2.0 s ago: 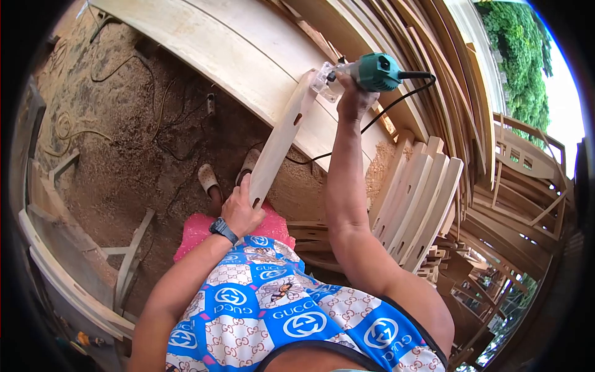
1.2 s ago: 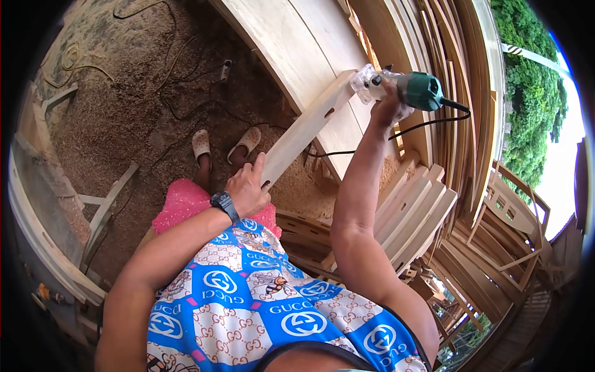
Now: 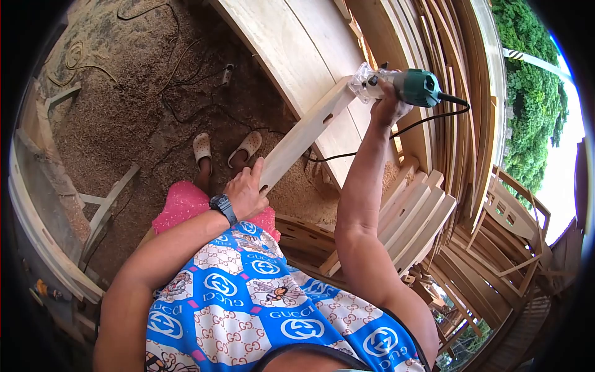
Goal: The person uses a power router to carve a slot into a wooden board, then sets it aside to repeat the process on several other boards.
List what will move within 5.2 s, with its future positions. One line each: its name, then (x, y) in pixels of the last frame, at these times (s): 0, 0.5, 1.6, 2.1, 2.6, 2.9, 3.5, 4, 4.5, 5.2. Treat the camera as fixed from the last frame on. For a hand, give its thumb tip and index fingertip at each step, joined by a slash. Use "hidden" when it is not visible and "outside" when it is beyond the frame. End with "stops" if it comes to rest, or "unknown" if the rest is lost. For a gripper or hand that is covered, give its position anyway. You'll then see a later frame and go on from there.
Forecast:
teal and silver trim router: (403, 86) (400, 81) (396, 71) (394, 71) (374, 96) (400, 169) (411, 163) (413, 149) (399, 241) (364, 305)
pale slotted wooden board: (304, 134) (303, 134) (302, 134) (302, 135) (297, 142) (264, 130) hidden hidden hidden hidden
pale slotted wooden board: hidden hidden hidden hidden hidden hidden hidden hidden (411, 266) (403, 233)
left hand: (262, 193)/(259, 154) (262, 194)/(259, 155) (262, 194)/(258, 155) (262, 194)/(258, 156) (262, 192)/(258, 155) (223, 182)/(221, 142) (73, 214)/(51, 210) (62, 264)/(48, 260) (247, 153)/(259, 133) (387, 238)/(374, 224)
right hand: (382, 78)/(403, 70) (380, 75)/(403, 66) (374, 67)/(395, 54) (370, 70)/(392, 54) (343, 100)/(369, 77) (378, 175)/(419, 140) (409, 169)/(418, 131) (413, 160)/(416, 121) (389, 243)/(405, 228) (363, 306)/(370, 299)

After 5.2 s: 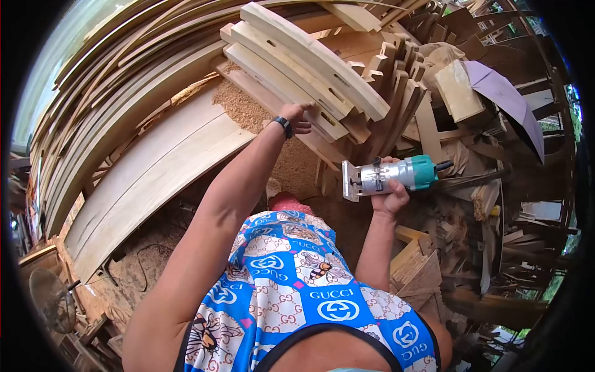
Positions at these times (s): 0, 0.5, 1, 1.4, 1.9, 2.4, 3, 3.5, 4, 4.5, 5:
teal and silver trim router: (395, 176) (342, 133) (208, 144) (213, 155) (319, 178) (306, 184) (202, 161) (193, 164) (172, 157) (152, 150) (146, 150)
pale slotted wooden board: (284, 90) (180, 143) (141, 180) (153, 179) (158, 170) (158, 168) (159, 168) (156, 169) (153, 169) (150, 167) (148, 165)
left hand: (314, 99)/(301, 110) (218, 153)/(215, 154) (153, 181)/(144, 186) (155, 172)/(134, 162) (162, 168)/(141, 156) (163, 164)/(140, 156) (164, 169)/(139, 153) (166, 174)/(139, 156) (163, 175)/(137, 161) (169, 177)/(144, 178) (196, 174)/(174, 185)
right hand: (393, 181)/(395, 157) (339, 143)/(332, 115) (202, 167)/(196, 137) (205, 178)/(201, 153) (299, 186)/(310, 162) (293, 192)/(303, 166) (197, 182)/(191, 160) (193, 186)/(182, 163) (172, 179)/(165, 159) (154, 171)/(147, 155) (146, 172)/(143, 155)

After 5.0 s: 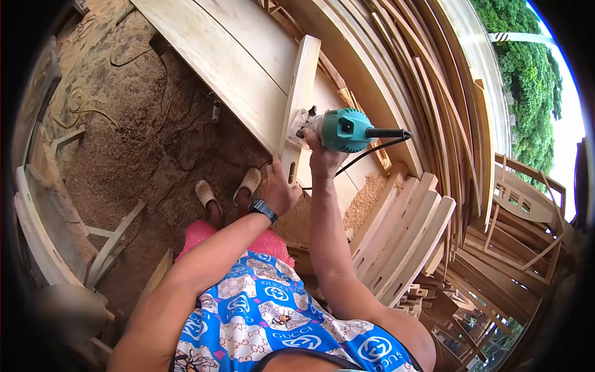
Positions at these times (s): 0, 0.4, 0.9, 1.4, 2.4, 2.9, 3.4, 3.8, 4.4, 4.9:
teal and silver trim router: (337, 129) (329, 95) (341, 36) (339, 26) (318, 12) (312, 9) (312, 8) (306, 8) (299, 30) (294, 79)
pale slotted wooden board: (298, 107) (285, 123) (284, 120) (283, 119) (279, 115) (276, 114) (275, 114) (273, 115) (273, 121) (274, 124)
left hand: (295, 182)/(275, 150) (276, 201)/(258, 166) (276, 199)/(257, 164) (274, 198)/(255, 164) (271, 198)/(252, 164) (270, 198)/(250, 165) (269, 199)/(249, 165) (269, 195)/(249, 165) (271, 192)/(249, 165) (276, 193)/(252, 166)
right hand: (304, 129)/(326, 120) (296, 98)/(318, 88) (314, 39)/(330, 30) (314, 27)/(328, 19) (294, 21)/(307, 7) (288, 21)/(299, 4) (288, 22)/(299, 1) (283, 22)/(293, 2) (273, 46)/(286, 22) (264, 97)/(276, 70)

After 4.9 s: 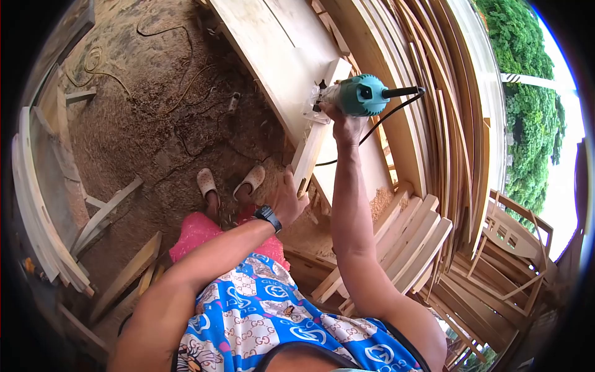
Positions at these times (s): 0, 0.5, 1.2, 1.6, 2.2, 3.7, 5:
teal and silver trim router: (351, 97) (343, 134) (344, 140) (329, 172) (303, 231) (401, 113) (389, 85)
pale slotted wooden board: (315, 130) (319, 130) (314, 144) (317, 142) (321, 132) (312, 140) (308, 141)
left hand: (305, 193)/(288, 165) (300, 193)/(286, 167) (335, 107)/(351, 77) (343, 117)/(356, 76) (345, 118)/(356, 79) (281, 201)/(276, 164) (274, 199)/(268, 162)
right hand: (322, 106)/(336, 85) (312, 141)/(329, 122) (307, 145)/(325, 131) (297, 174)/(318, 154) (277, 225)/(306, 207) (382, 105)/(395, 103) (372, 81)/(386, 73)

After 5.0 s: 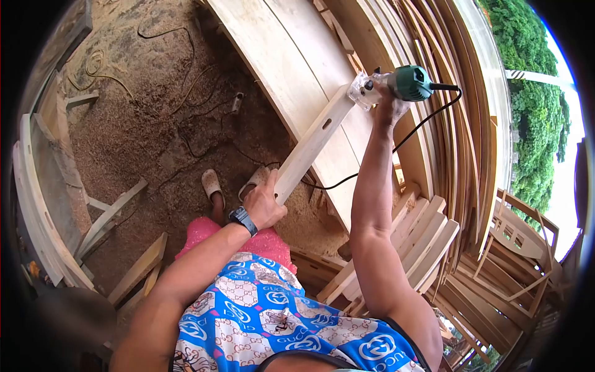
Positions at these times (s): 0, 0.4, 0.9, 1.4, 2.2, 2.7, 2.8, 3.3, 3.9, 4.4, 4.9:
teal and silver trim router: (397, 85) (395, 81) (391, 73) (387, 69) (384, 65) (383, 65) (383, 65) (380, 66) (373, 78) (360, 103) (335, 145)
right hand: (379, 80)/(393, 72) (375, 78)/(390, 68) (368, 71)/(383, 62) (364, 68)/(380, 57) (361, 68)/(375, 52) (360, 69)/(374, 52) (360, 70)/(373, 52) (358, 72)/(370, 54) (349, 84)/(365, 64) (331, 110)/(341, 101) (302, 150)/(326, 128)

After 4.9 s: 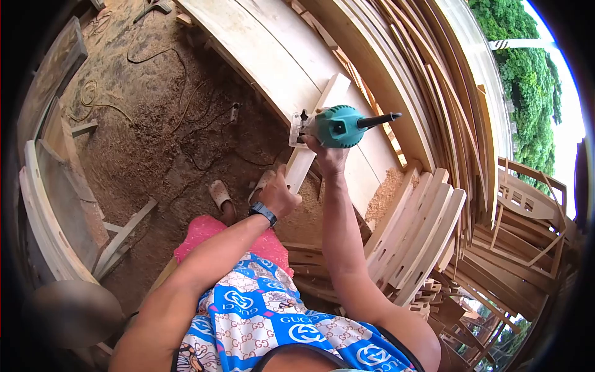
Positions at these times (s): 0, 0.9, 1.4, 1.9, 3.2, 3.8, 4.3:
teal and silver trim router: (332, 126) (348, 81) (344, 82) (348, 81) (321, 212) (399, 182) (398, 104)
pale slotted wooden board: (313, 135) (325, 113) (314, 114) (317, 115) (319, 111) (324, 111) (319, 136)
left hand: (295, 194)/(282, 164) (302, 115)/(299, 112) (322, 60)/(340, 62) (328, 72)/(338, 49) (330, 71)/(342, 54) (317, 163)/(316, 159) (301, 200)/(290, 176)
right hand: (303, 135)/(322, 113) (325, 92)/(333, 78) (323, 93)/(330, 78) (327, 91)/(334, 78) (307, 211)/(315, 189) (374, 176)/(402, 165) (377, 97)/(394, 92)

